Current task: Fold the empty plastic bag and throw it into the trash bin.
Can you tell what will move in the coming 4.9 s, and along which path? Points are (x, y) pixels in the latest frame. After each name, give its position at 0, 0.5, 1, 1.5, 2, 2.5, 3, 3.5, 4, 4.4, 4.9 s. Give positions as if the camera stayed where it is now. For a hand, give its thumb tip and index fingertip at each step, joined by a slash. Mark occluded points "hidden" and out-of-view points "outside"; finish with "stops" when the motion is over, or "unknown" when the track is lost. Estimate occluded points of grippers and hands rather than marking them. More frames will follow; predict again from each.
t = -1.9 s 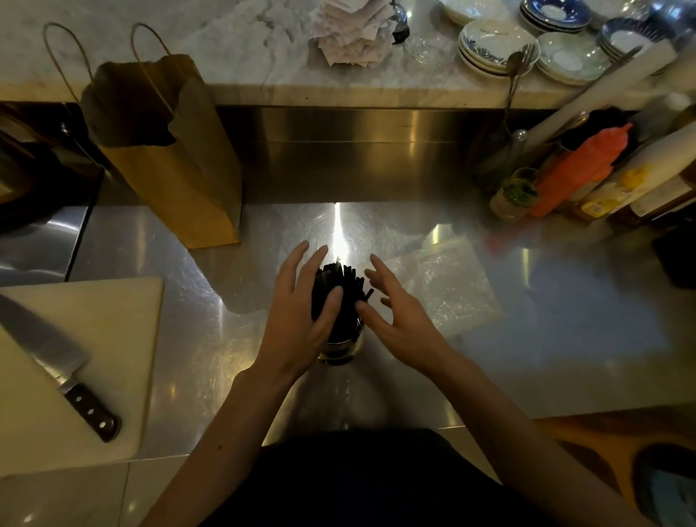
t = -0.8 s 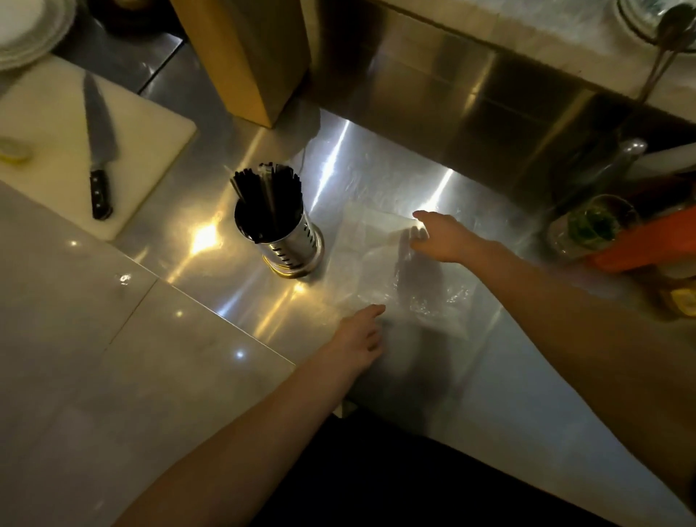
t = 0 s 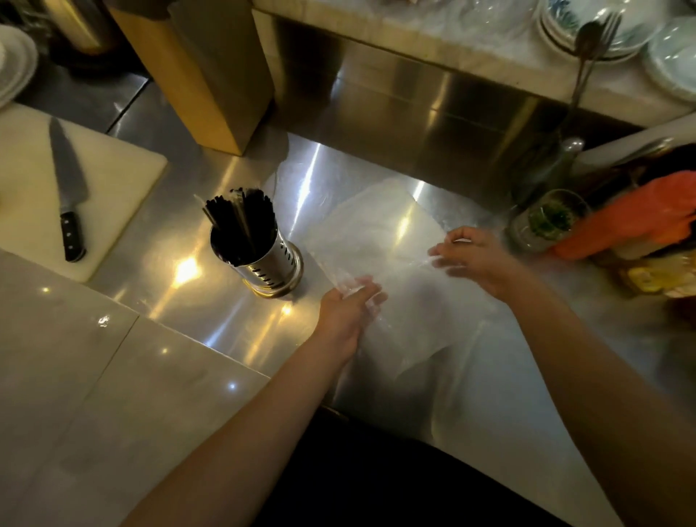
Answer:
clear plastic zip bag: (394, 274) (370, 209) (311, 203) (329, 246) (331, 232) (319, 208) (308, 229) (305, 208) (307, 213) (310, 232) (304, 246)
left hand: (381, 288)/(377, 281) (322, 204)/(333, 202) (262, 173)/(281, 167) (252, 171)/(262, 177) (274, 213)/(287, 159) (271, 209)/(264, 163) (289, 220)/(298, 209) (277, 198)/(290, 199) (261, 204)/(285, 185) (255, 201)/(272, 191) (262, 205)/(287, 177)
right hand: (436, 245)/(444, 244) (442, 233)/(452, 226) (394, 227)/(395, 195) (438, 214)/(417, 209) (454, 172)/(429, 162) (390, 220)/(401, 188) (371, 189)/(396, 147) (350, 230)/(346, 209) (361, 228)/(351, 207) (371, 226)/(355, 202) (383, 226)/(357, 230)

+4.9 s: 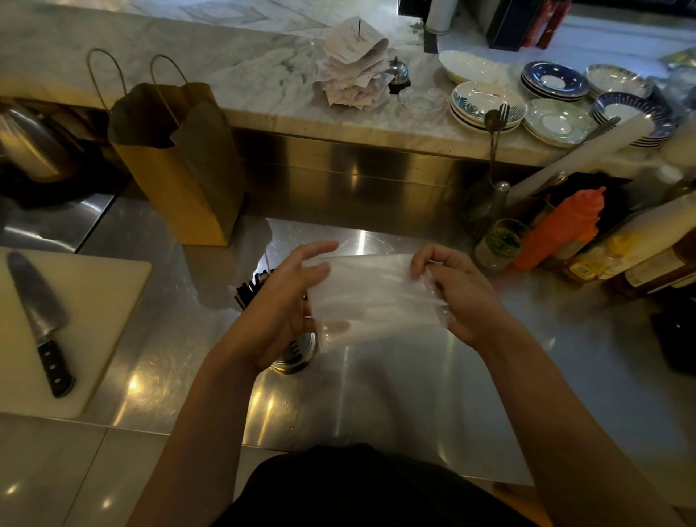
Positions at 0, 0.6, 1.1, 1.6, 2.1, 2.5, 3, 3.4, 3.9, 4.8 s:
clear plastic zip bag: (375, 299) (366, 288) (357, 284) (357, 278) (354, 284) (307, 299) (188, 333) (128, 424) outside outside
left hand: (337, 274)/(341, 249) (344, 293)/(329, 250) (346, 295)/(338, 269) (333, 250)/(323, 251) (320, 251)/(320, 250) (273, 278)/(279, 278) (154, 357)/(149, 331) (113, 498)/(94, 466) outside outside
right hand: (419, 271)/(413, 276) (394, 290)/(395, 251) (380, 286)/(387, 253) (386, 240)/(385, 238) (387, 244)/(385, 262) (340, 255)/(337, 264) (230, 327)/(235, 291) (193, 391)/(177, 358) outside outside

